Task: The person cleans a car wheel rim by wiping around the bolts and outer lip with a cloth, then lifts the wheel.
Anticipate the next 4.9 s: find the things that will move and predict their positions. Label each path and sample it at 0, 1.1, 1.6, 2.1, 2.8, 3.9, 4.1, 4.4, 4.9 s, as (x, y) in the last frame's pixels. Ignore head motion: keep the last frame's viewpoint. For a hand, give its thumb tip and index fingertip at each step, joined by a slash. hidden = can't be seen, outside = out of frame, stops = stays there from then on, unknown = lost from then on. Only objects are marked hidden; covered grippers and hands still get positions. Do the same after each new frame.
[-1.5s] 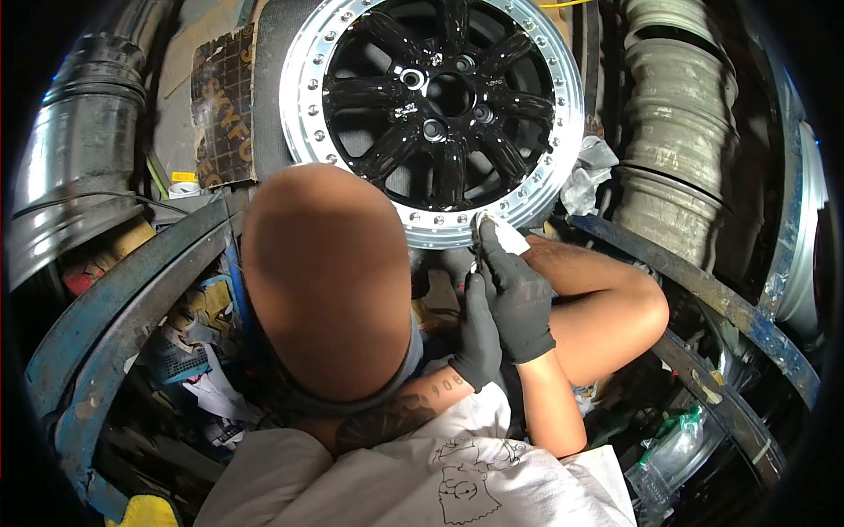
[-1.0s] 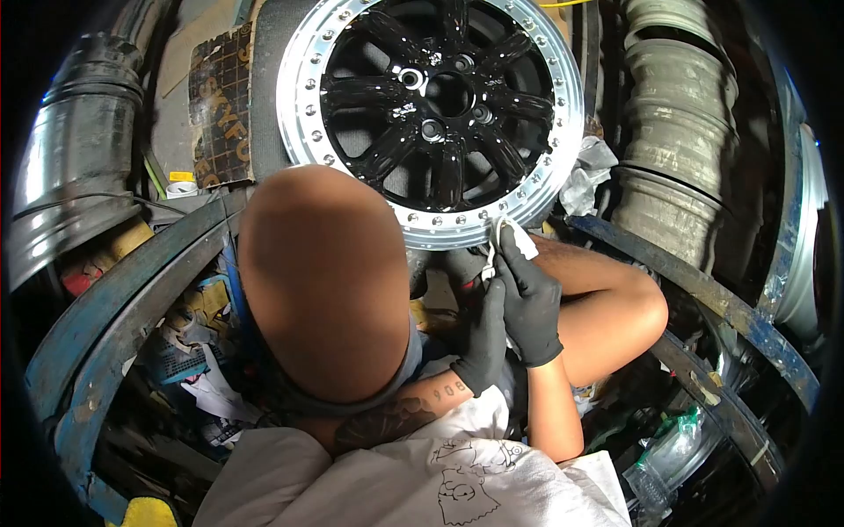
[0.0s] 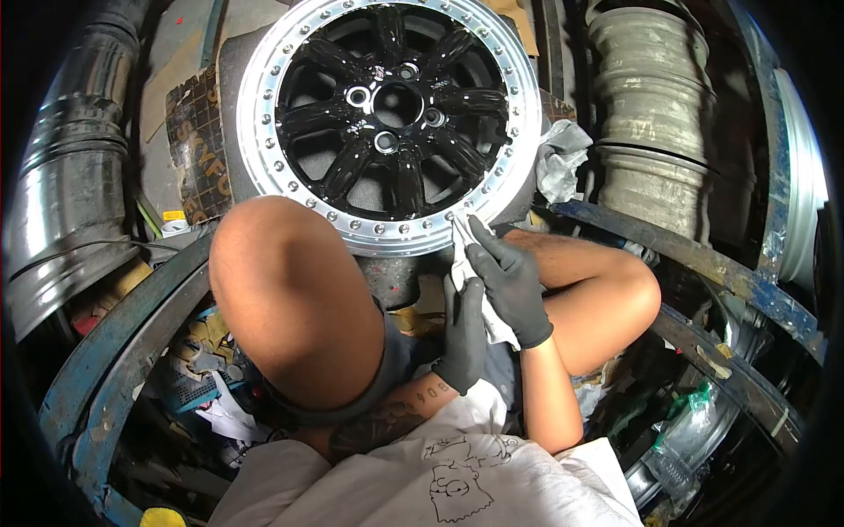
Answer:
white wiping cloth: (472, 277) (498, 230) (494, 272) (499, 222) (501, 279) (487, 272) (490, 234) stops
left hand: (470, 280)/(471, 258) (466, 273)/(490, 257) (484, 278)/(492, 257) (472, 269)/(497, 257) (491, 288)/(492, 258) (472, 279)/(482, 258) (472, 278)/(488, 264) (467, 280)/(486, 268) (472, 283)/(486, 272)
right hand: (471, 254)/(471, 230) (482, 245)/(482, 213) (494, 241)/(494, 214) (481, 253)/(475, 204) (506, 241)/(501, 215) (488, 247)/(488, 217) (481, 261)/(472, 218) (483, 270)/(466, 214) (481, 267)/(469, 212)

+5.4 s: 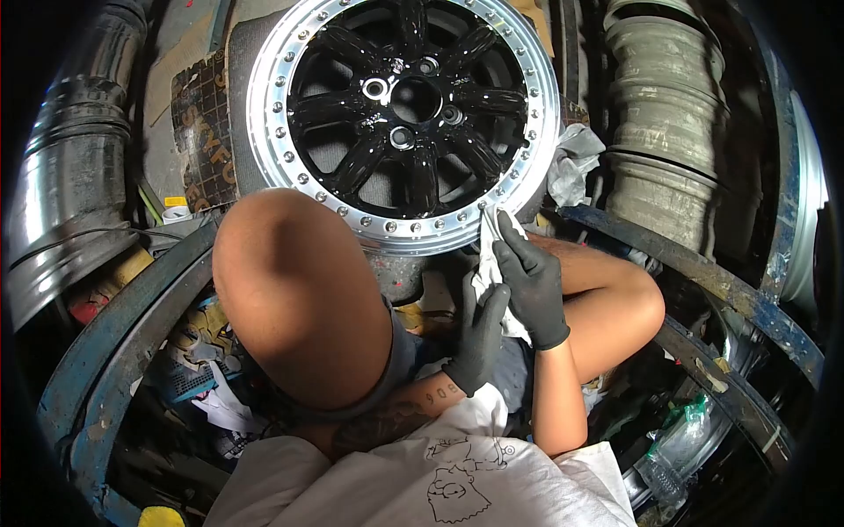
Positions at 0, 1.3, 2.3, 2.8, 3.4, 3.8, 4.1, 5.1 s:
black and silver wheel rim: (415, 100) (393, 117) stops
white wiping cloth: (493, 267) (506, 227) outside outside (675, 503) (563, 322) (563, 313) (545, 310)
left hand: (497, 290)/(495, 271) outside unknown
right hand: (500, 250)/(501, 218) (521, 194)/(532, 158) (696, 437)/(725, 401) (685, 453)/(721, 421) (686, 431)/(727, 400) (596, 336)/(616, 276) (580, 326)/(595, 258) (577, 310)/(546, 258)

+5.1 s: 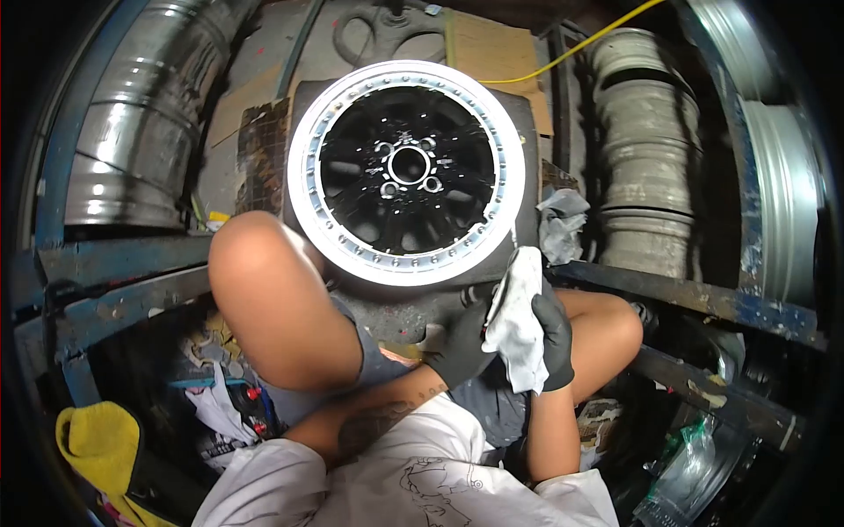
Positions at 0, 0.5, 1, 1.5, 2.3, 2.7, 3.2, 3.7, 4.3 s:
white wiping cloth: (518, 316) (503, 328) (514, 340) (448, 283) (455, 271) (450, 266) (463, 284) (464, 280) (479, 296)
left hand: (497, 308)/(508, 293) (486, 282)/(502, 271) (511, 288)/(517, 276) (433, 282)/(446, 269) (431, 274)/(451, 263) unknown
right hand: (539, 300)/(515, 267) (526, 313)/(509, 284) (534, 326)/(512, 296) (444, 300)/(448, 265) (445, 289)/(439, 258) (445, 293)/(437, 261) (459, 298)/(460, 269) (461, 292)/(455, 266) (462, 279)/(444, 250)

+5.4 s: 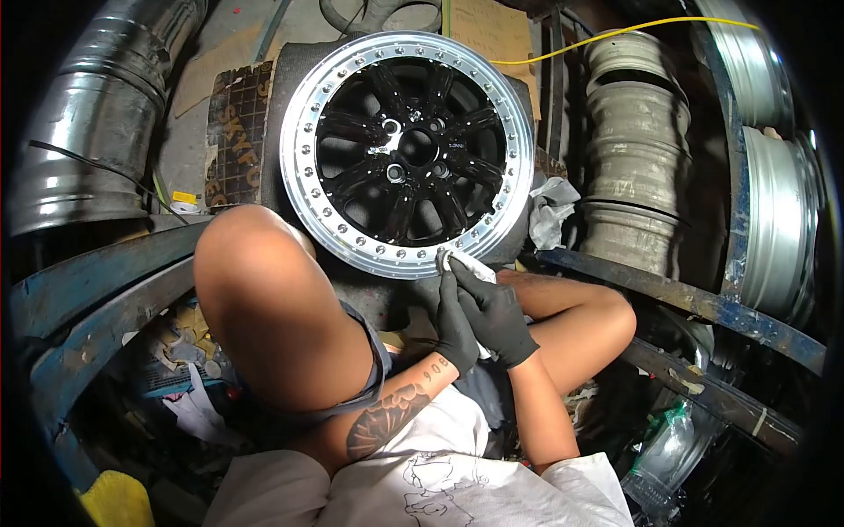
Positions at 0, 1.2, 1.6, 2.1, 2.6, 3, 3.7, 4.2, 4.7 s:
white wiping cloth: (468, 267) (485, 260) (492, 306) (491, 276) (489, 267) (487, 261) stops
right hand: (460, 292)/(453, 258) (476, 282)/(472, 262) (481, 270)/(475, 254) (482, 288)/(483, 254) (479, 283)/(479, 251) (479, 281)/(477, 249) (479, 285)/(477, 253) (471, 285)/(466, 252) (473, 290)/(468, 261)

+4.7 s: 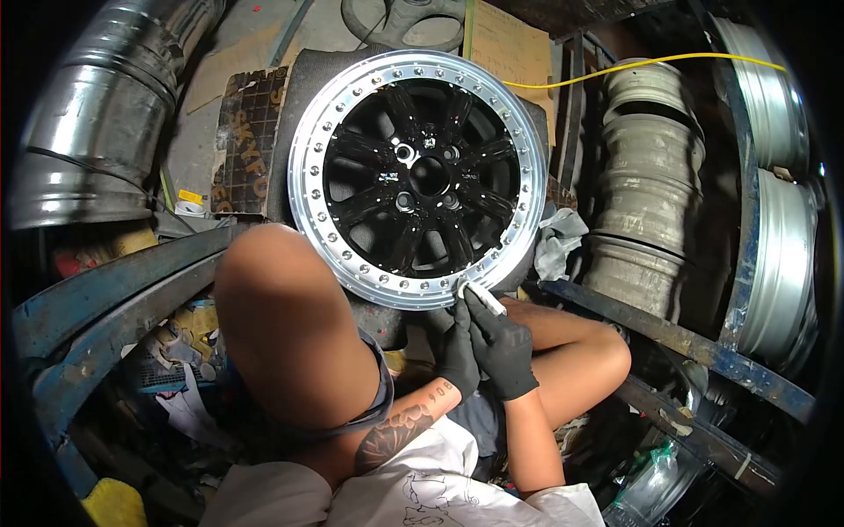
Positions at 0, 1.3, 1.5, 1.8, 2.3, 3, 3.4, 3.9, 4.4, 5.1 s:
white wiping cloth: (484, 298) (500, 299) (497, 295) (499, 316) (509, 287) (505, 291) (507, 313) (505, 300) (513, 298) (521, 278)
right hand: (473, 324)/(471, 295) (488, 318)/(484, 286) (487, 314)/(484, 281) (490, 316)/(483, 280) (494, 311)/(498, 276) (496, 307)/(496, 274) (507, 315)/(506, 279) (497, 310)/(498, 278) (501, 307)/(501, 272) (506, 295)/(513, 260)

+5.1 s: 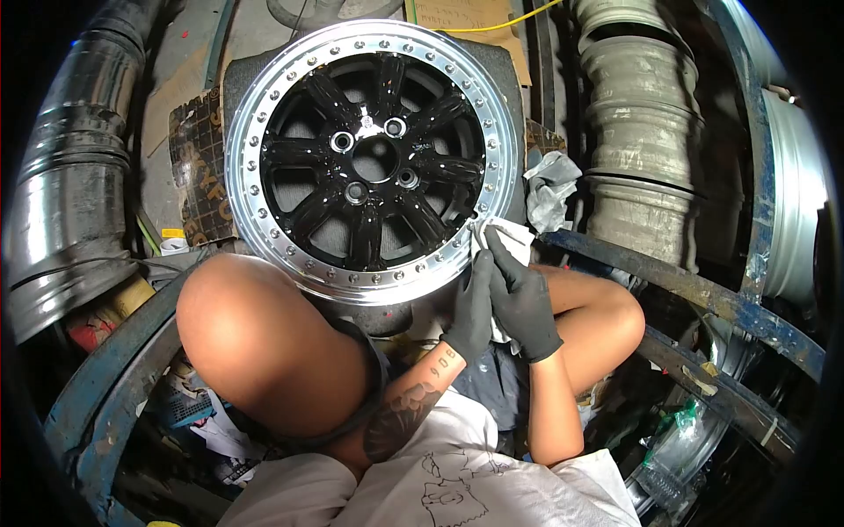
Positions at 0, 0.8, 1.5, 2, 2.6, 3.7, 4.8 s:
white wiping cloth: (504, 248) (505, 249) (502, 251) (506, 265) (501, 252) (488, 253) (496, 263)
left hand: (482, 252)/(494, 242) (479, 257)/(503, 248) (490, 257)/(496, 246) (493, 251)/(507, 249) (477, 260)/(489, 256) (471, 266)/(492, 262) (485, 263)/(489, 255)
right hand: (488, 271)/(490, 229) (486, 274)/(485, 238) (490, 272)/(490, 237) (495, 265)/(487, 229) (483, 277)/(487, 240) (473, 283)/(473, 250) (491, 283)/(489, 244)

